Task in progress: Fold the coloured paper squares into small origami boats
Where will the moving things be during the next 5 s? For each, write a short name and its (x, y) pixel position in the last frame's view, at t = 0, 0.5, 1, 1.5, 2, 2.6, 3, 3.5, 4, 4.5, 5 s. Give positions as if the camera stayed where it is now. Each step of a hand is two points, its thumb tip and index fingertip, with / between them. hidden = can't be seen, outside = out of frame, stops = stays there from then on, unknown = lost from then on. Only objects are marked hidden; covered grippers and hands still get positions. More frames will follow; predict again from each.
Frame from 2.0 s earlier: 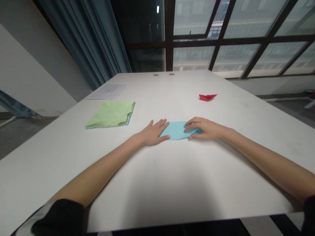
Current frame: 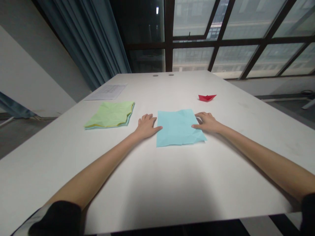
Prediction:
left hand: (162, 127)/(157, 119) (159, 126)/(160, 121) (156, 123)/(159, 122) (156, 122)/(162, 124) (176, 137)/(176, 124) (172, 141)/(167, 123) (169, 144)/(170, 123) (165, 138)/(167, 123) (163, 129)/(159, 116) (158, 131)/(156, 121) (154, 126)/(153, 126)

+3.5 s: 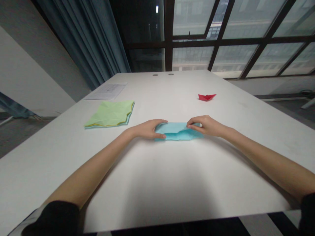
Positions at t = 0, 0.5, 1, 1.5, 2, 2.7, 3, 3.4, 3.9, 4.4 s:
light blue paper square: (178, 132) (182, 128) (179, 129) (179, 126) (178, 127) (179, 133) (180, 133) (180, 134) (179, 133) (177, 134)
left hand: (166, 137)/(168, 122) (163, 128)/(159, 116) (159, 130)/(157, 121) (154, 126)/(153, 125) (152, 125)/(154, 124) (170, 127)/(171, 125) (177, 134)/(175, 125) (176, 137)/(171, 122) (172, 138)/(165, 121) (170, 129)/(166, 120)
right hand: (189, 127)/(187, 129) (196, 112)/(196, 114) (195, 125)/(193, 117) (195, 123)/(194, 120) (199, 123)/(197, 123) (190, 124)/(185, 124) (182, 136)/(178, 125) (184, 140)/(179, 123) (191, 144)/(181, 124) (190, 142)/(190, 139)

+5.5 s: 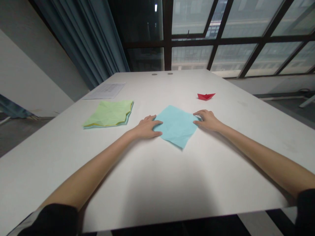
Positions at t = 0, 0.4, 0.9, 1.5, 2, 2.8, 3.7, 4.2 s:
light blue paper square: (177, 125) (176, 125) (177, 121) (177, 132) (177, 132) (175, 132) (181, 119) (178, 117)
left hand: (162, 134)/(162, 122) (155, 125)/(155, 119) (151, 122)/(154, 119) (152, 121)/(156, 122) (175, 137)/(174, 123) (168, 138)/(165, 120) (162, 116)/(151, 106) (160, 119)/(163, 114)
right hand: (194, 121)/(193, 116) (195, 123)/(193, 118) (196, 121)/(195, 119) (201, 120)/(192, 122) (181, 136)/(176, 123) (188, 136)/(182, 126) (197, 110)/(197, 112) (195, 113)/(194, 110)

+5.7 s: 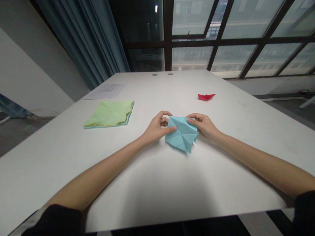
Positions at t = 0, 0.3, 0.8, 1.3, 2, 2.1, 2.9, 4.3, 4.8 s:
light blue paper square: (182, 132) (178, 129) (180, 123) (182, 130) (177, 128) stops
left hand: (178, 129)/(173, 119) (175, 122)/(171, 122) (169, 124)/(167, 125) (177, 141)/(182, 134) (170, 130)/(170, 130) (169, 130)/(169, 130) (163, 130)/(166, 130) (169, 132)/(172, 132) (170, 126)/(167, 127)
right hand: (186, 120)/(186, 120) (192, 113)/(183, 118) (187, 121)/(188, 112) (186, 122)/(184, 115) (185, 129)/(183, 128) (186, 128)/(184, 128) (193, 129)/(185, 130) (185, 134)/(179, 133) (189, 137)/(179, 137)

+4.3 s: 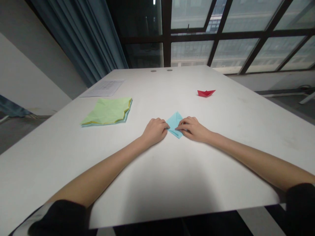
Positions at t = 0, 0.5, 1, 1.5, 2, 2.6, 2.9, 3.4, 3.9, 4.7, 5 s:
light blue paper square: (175, 125) (175, 124) (175, 117) (173, 110) (174, 121) (174, 124) (175, 124) (174, 128) stops
left hand: (165, 129)/(169, 129) (166, 123)/(164, 124) (168, 123)/(165, 117) (169, 122)/(165, 116) (159, 118)/(161, 116) (165, 127)/(164, 120) (164, 126)/(164, 123) (163, 128)/(167, 128) (162, 126)/(165, 126) (163, 125)/(165, 125) (162, 124)/(164, 124)
right hand: (181, 131)/(175, 131) (185, 134)/(176, 134) (181, 126)/(183, 117) (182, 119)/(181, 116) (185, 127)/(181, 127) (183, 125)/(181, 118) (185, 124)/(183, 119) (186, 126)/(181, 128) (189, 125)/(182, 124) (188, 125)/(185, 125) (187, 124)/(185, 123)

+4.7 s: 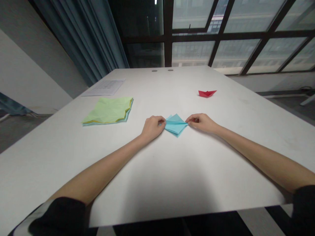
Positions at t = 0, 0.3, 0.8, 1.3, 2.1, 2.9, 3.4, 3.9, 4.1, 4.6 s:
left hand: (165, 123)/(166, 123) (164, 122)/(165, 122) (163, 123)/(165, 122) (163, 126)/(168, 127) (167, 125)/(167, 118) (167, 129)/(173, 130) (170, 126)/(170, 125) (176, 123)/(172, 119) (177, 122)/(173, 115) (175, 120)/(172, 114)
right hand: (190, 123)/(186, 123) (189, 122)/(187, 121) (189, 124)/(186, 120) (193, 124)/(187, 125) (184, 130)/(179, 128) (185, 130)/(178, 131) (182, 136)/(178, 135) (182, 130)/(178, 128) (181, 124)/(178, 122) (179, 125)/(179, 121)

